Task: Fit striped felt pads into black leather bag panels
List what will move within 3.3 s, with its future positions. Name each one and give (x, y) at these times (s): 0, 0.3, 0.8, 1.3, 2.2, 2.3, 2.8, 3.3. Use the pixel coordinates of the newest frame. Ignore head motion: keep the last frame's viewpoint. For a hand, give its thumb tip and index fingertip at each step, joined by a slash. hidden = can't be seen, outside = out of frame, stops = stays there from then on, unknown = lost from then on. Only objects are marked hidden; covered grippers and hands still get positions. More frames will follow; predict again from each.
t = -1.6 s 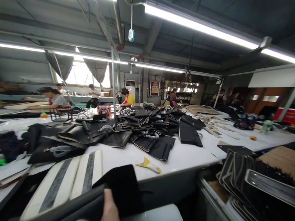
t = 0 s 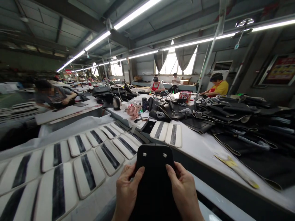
black leather bag with studded base: (154, 184) (163, 195) (179, 196) (177, 188) (172, 210) (172, 211) (172, 214) (169, 207)
left hand: (144, 168)/(144, 165) (152, 173)/(154, 174) (170, 172)/(168, 162) (168, 162)/(173, 163) (182, 182)/(186, 170) (181, 180)/(186, 169) (176, 171)/(178, 164) (163, 159)/(175, 163)
right hand: (168, 165)/(165, 162) (175, 176)/(174, 173) (193, 183)/(194, 176) (185, 173)/(182, 165) (184, 193)/(178, 190) (184, 189)/(179, 182) outside (175, 173)/(174, 175)

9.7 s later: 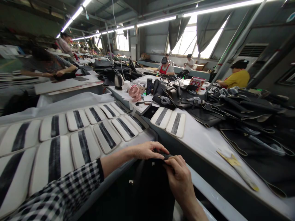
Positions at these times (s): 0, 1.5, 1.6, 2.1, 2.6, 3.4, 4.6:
black leather bag with studded base: (151, 189) (156, 198) (159, 200) (159, 184) (157, 183) (156, 182) (151, 189)
left hand: (164, 159)/(169, 154) (165, 167)/(168, 155) (166, 158)/(168, 155) (155, 153)/(160, 149) (160, 156)/(158, 150) (142, 154)/(147, 150) (146, 161)/(151, 163)
right hand: (167, 164)/(165, 166) (169, 208)/(165, 197) (174, 190)/(173, 185) (175, 172)/(176, 178) (172, 173)/(176, 180) (174, 164)/(176, 166) (164, 166)/(167, 158)

